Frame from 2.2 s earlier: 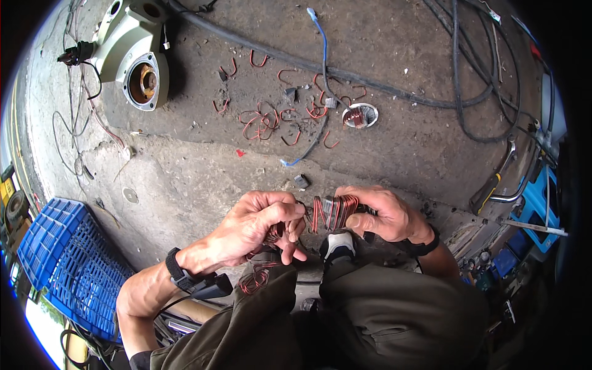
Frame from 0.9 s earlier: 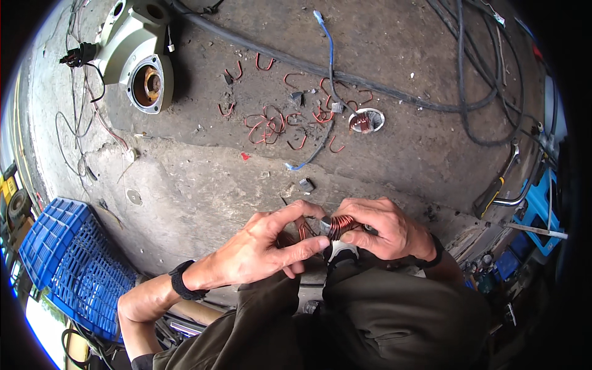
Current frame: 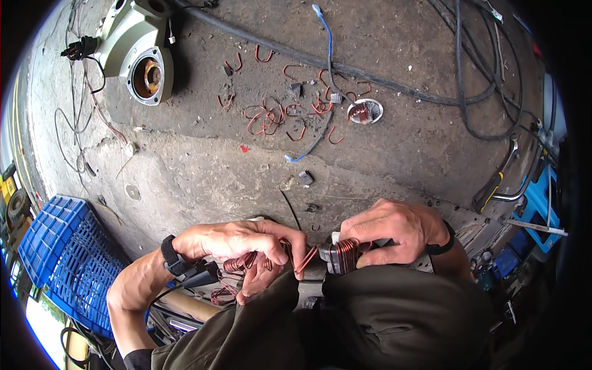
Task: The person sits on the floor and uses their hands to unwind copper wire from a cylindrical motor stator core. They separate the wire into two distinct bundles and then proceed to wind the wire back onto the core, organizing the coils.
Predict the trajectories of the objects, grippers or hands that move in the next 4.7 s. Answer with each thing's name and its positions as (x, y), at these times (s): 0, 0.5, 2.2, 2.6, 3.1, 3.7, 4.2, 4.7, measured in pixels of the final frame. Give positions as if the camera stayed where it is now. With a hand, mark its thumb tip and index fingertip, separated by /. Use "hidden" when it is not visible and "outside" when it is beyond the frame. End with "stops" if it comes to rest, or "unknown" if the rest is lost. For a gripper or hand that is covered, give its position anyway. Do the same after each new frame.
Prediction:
gray metal stator core: (344, 255) (342, 228) (378, 205) (364, 195) (400, 171) (411, 200) (402, 158) (411, 167)
long coiled copper wire bundle: (248, 263) (250, 254) (289, 217) (236, 208) (221, 217) (197, 206) (191, 222) (176, 232)
left hand: (288, 258)/(298, 274) (300, 230)/(307, 251) (297, 199)/(282, 236) (250, 174)/(235, 217) (230, 181)/(217, 221) (193, 178)/(184, 216) (181, 202)/(176, 238) (153, 218)/(165, 251)
right hand: (359, 268)/(350, 251) (339, 240)/(343, 231) (397, 203)/(371, 200) (369, 193)/(370, 193) (413, 164)/(388, 165) (433, 180)/(404, 202) (420, 139)/(393, 166) (426, 151)/(408, 158)

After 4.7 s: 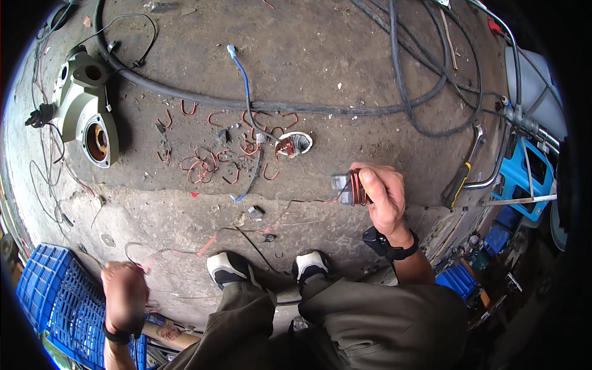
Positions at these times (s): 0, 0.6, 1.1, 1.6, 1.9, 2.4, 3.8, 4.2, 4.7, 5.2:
gray metal stator core: (352, 189) (353, 201) (279, 242) (268, 252) (261, 242) (275, 242) (299, 221) (305, 206) (320, 196) (304, 169)
long coiled copper wire bundle: (145, 277) (140, 278) (209, 278) (219, 285) (218, 284) (215, 257) (209, 275) (209, 264) stops
small dark core fragment: hidden hidden hidden hidden hidden hidden (246, 239) (230, 222) (227, 228) (229, 229)
left hand: (123, 268)/(140, 294) (120, 244)/(131, 278) (226, 241)/(242, 239) (245, 227)/(258, 229) (228, 223)/(244, 222) (265, 258)/(259, 220) (230, 238)/(233, 207) (210, 220)/(213, 195) (210, 224)/(213, 198) (213, 226)/(216, 201)
right hand: (363, 171)/(349, 179) (367, 181)/(342, 193) (291, 246)/(270, 226) (274, 264)/(272, 248) (273, 255)/(278, 242) (275, 266)/(277, 245) (282, 199)/(262, 164) (296, 190)/(275, 186) (330, 191)/(303, 168) (337, 185)/(329, 167)

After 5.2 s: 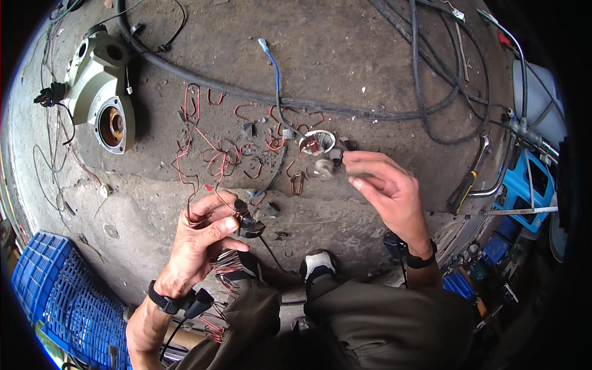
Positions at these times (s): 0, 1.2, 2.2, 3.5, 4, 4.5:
long coiled copper wire bundle: (228, 262) (233, 261) (245, 270) (249, 266) (248, 268) (238, 252)
small dark core fragment: (248, 224) (278, 220) (280, 229) (279, 226) (282, 232) (279, 241)
left hand: (232, 220)/(235, 195) (254, 217)/(257, 194) (282, 242)/(283, 219) (280, 242)/(279, 212) (272, 245)/(274, 220) (275, 262)/(275, 231)
right hand: (356, 185)/(351, 167) (287, 242)/(287, 213) (291, 254)/(291, 232) (286, 243)/(294, 225) (296, 245)/(295, 233) (293, 248)/(291, 236)

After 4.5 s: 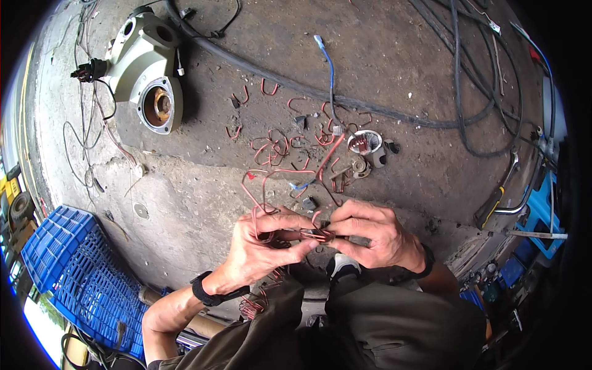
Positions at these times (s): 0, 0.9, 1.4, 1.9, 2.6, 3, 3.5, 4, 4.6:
long coiled copper wire bundle: (277, 242) (285, 243) (273, 257) (257, 232) (253, 242) (277, 251) (274, 265) (271, 263) (272, 256)
white round motor part with blue lead: (364, 142) (364, 142) (364, 142) (364, 142) (355, 190) (322, 224) (321, 231) (320, 225) (324, 210)
small dark core fragment: (319, 235) (331, 240) (373, 203) (376, 171) stops
left hand: (312, 255)/(316, 225) (316, 255)/(309, 234) (295, 250)/(294, 242) (244, 187)/(260, 194) (246, 189)/(265, 187) (286, 196)/(299, 213) (305, 237)/(305, 214) (301, 231)/(302, 218) (305, 227)/(304, 205)
right hand: (330, 244)/(331, 231) (334, 269)/(320, 231) (369, 211)/(379, 195) (375, 195)/(380, 182) (356, 205)/(355, 171) (319, 239)/(316, 208) (323, 244)/(316, 206) (331, 231)/(315, 205) (328, 228)/(321, 202)

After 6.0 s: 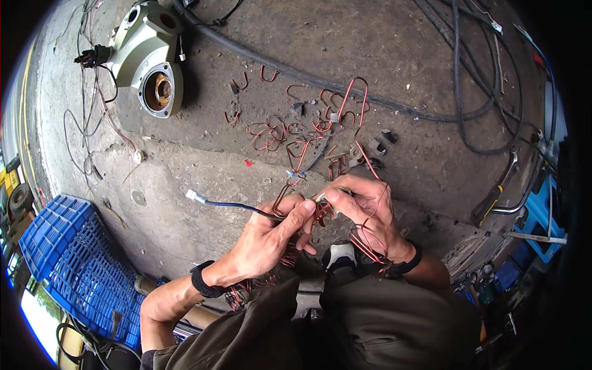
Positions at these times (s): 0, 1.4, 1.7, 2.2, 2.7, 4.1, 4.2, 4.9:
long coiled copper wire bundle: (287, 254) (307, 268) (291, 253) (291, 247) (291, 250) (287, 238) (288, 238) (296, 245)
white round motor part with blue lead: (324, 205) (338, 211) (321, 214) (319, 203) (319, 199) (326, 199) (326, 197) (321, 207)
left hand: (308, 203)/(310, 230) (321, 211)/(339, 228) (297, 187)/(307, 207) (315, 213)/(309, 203) (308, 212)/(317, 195) (303, 193)/(311, 185) stops
right hand: (330, 195)/(323, 196) (326, 223)/(328, 199) (329, 219)/(313, 196) (325, 209)/(314, 184) (323, 212)/(317, 172) (323, 213)/(326, 187) (323, 213)/(328, 188) (322, 211)/(331, 194)

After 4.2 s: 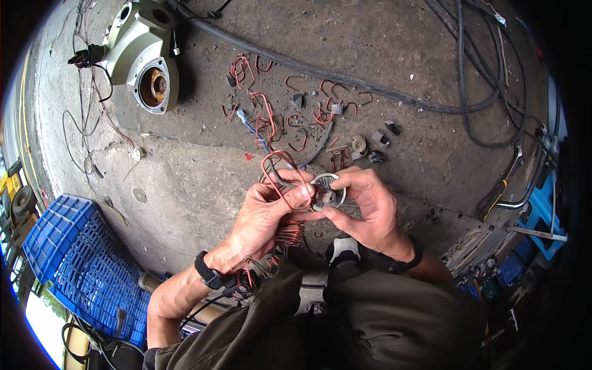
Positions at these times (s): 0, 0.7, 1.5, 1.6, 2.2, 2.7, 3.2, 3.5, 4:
long coiled copper wire bundle: (289, 234) (297, 240) (290, 236) (285, 235) (298, 202) (274, 224) (269, 220) (246, 213) outside
white round motor part with blue lead: (327, 191) (322, 202) (340, 201) (346, 201) (402, 197) (381, 220) (397, 191) (397, 187) hidden
left hand: (303, 187)/(311, 179) (301, 184)/(309, 182) (297, 193)/(303, 180) (293, 194)/(298, 176) (287, 219)/(294, 202) (262, 221)/(279, 186) (269, 220)/(275, 207) (240, 204)/(254, 189) outside/(186, 338)
right hand: (324, 208)/(328, 182) (322, 206)/(331, 189) (341, 212)/(346, 194) (350, 210)/(352, 193) (426, 157)/(346, 169) (387, 237)/(356, 220) (405, 174)/(387, 189) (413, 185)/(390, 177) unknown

